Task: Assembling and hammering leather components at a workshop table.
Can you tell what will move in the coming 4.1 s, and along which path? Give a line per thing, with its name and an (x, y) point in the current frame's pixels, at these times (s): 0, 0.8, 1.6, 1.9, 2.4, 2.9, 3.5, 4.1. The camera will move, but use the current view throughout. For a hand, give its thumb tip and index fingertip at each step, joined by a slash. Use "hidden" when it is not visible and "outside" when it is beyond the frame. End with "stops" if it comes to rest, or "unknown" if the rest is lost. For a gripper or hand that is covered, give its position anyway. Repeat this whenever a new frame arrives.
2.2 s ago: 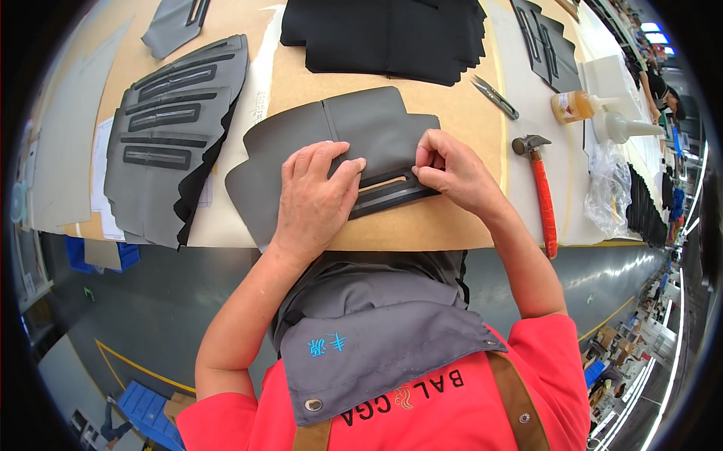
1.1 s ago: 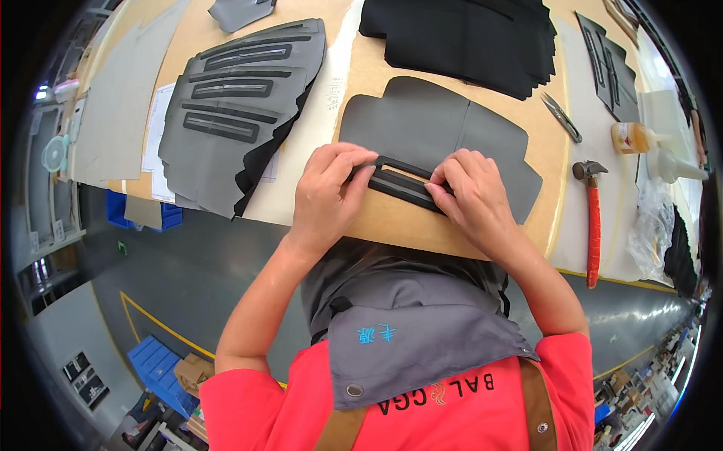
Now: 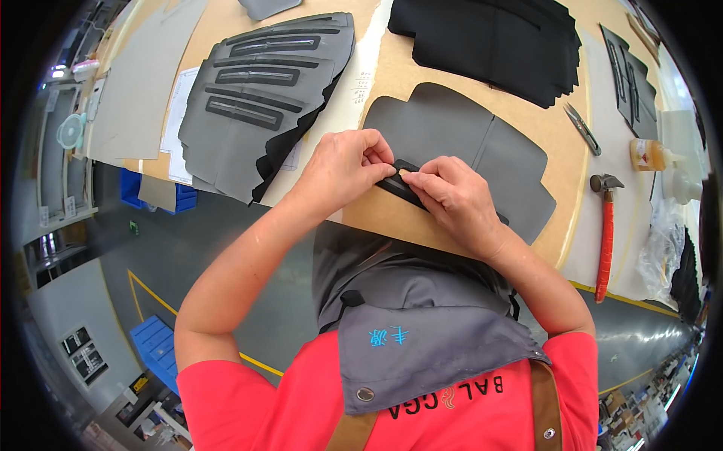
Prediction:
left hand: (387, 169)/(382, 163) (383, 173)/(372, 167) (375, 197)/(397, 174) (383, 206)/(408, 181) (392, 213)/(416, 185) (399, 218)/(424, 187) (403, 225)/(434, 196) (413, 234)/(436, 203)
right hand: (417, 187)/(410, 176) (419, 202)/(405, 178) (436, 202)/(423, 181) (442, 204)/(430, 181) (451, 210)/(439, 190) (452, 208)/(444, 195) (464, 225)/(451, 207) (465, 231)/(456, 208)

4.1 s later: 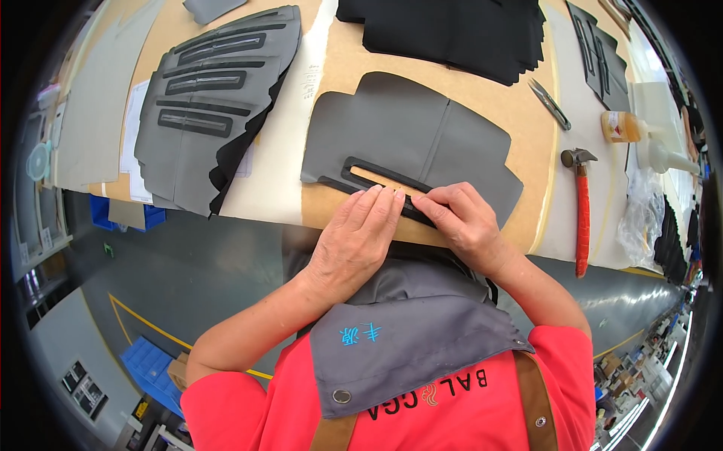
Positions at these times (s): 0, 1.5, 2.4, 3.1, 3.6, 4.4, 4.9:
left hand: (379, 228)/(400, 193) (372, 229)/(401, 199) (386, 230)/(416, 198) (403, 237)/(430, 204) (405, 242)/(439, 212) (401, 243)/(440, 218) (409, 241)/(442, 213)
right hand: (434, 219)/(421, 197) (438, 223)/(426, 202) (446, 217)/(437, 197) (451, 224)/(448, 213) (459, 233)/(452, 221) (470, 238)/(456, 221) (457, 213)/(464, 207)

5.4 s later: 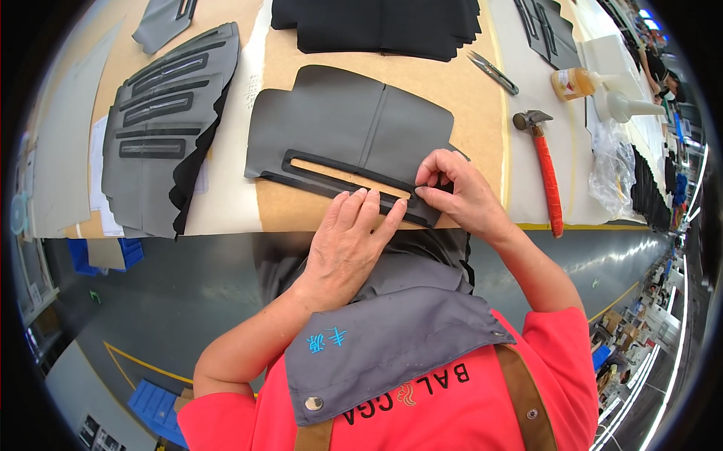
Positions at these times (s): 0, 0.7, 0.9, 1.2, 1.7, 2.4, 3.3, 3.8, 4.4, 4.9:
left hand: (367, 233)/(403, 200) (365, 232)/(401, 201) (362, 231)/(401, 199) (358, 229)/(401, 199) (349, 229)/(400, 198) (350, 230)/(398, 199) (351, 230)/(399, 201) (360, 234)/(398, 204) (342, 231)/(394, 198) (352, 231)/(388, 197)
right hand: (419, 192)/(426, 185) (415, 189)/(424, 181) (417, 195)/(423, 186) (414, 195)/(425, 187) (433, 212)/(419, 194) (429, 221)/(415, 198) (435, 222)/(414, 197) (427, 223)/(413, 201) (429, 220)/(412, 196) (422, 221)/(407, 200)

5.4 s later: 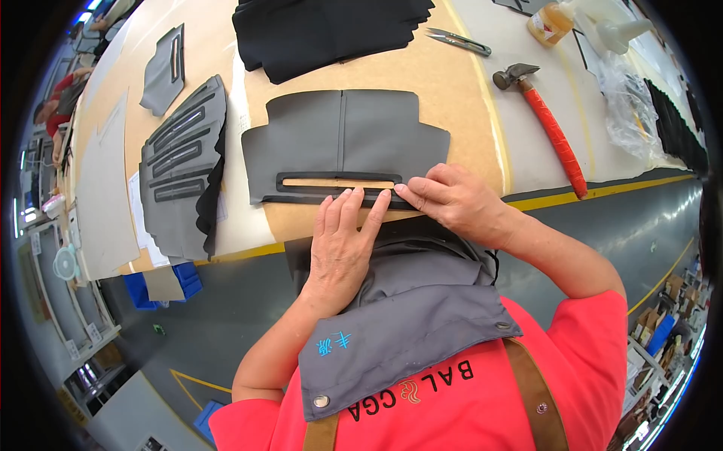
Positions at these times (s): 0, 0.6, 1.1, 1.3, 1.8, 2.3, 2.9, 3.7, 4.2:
grey leather panel with black-edged slot: (341, 148) (350, 171) (365, 184) (389, 178) (388, 168) (387, 166) (383, 166) (368, 121) (352, 131)
left hand: (351, 233)/(386, 191) (372, 247)/(384, 206) (357, 218)/(355, 197) (348, 183)/(341, 185) (348, 168)/(341, 178) (347, 164)/(341, 173) (348, 166)/(343, 171) (286, 140)/(287, 126) (268, 191)/(276, 180)
right hand: (430, 207)/(402, 189) (431, 225)/(416, 209) (426, 195)/(424, 178) (417, 148)/(410, 138) (407, 146)/(404, 141) (402, 139)/(392, 135) (397, 131)/(400, 130) (435, 67)/(427, 75) (470, 123)/(453, 108)

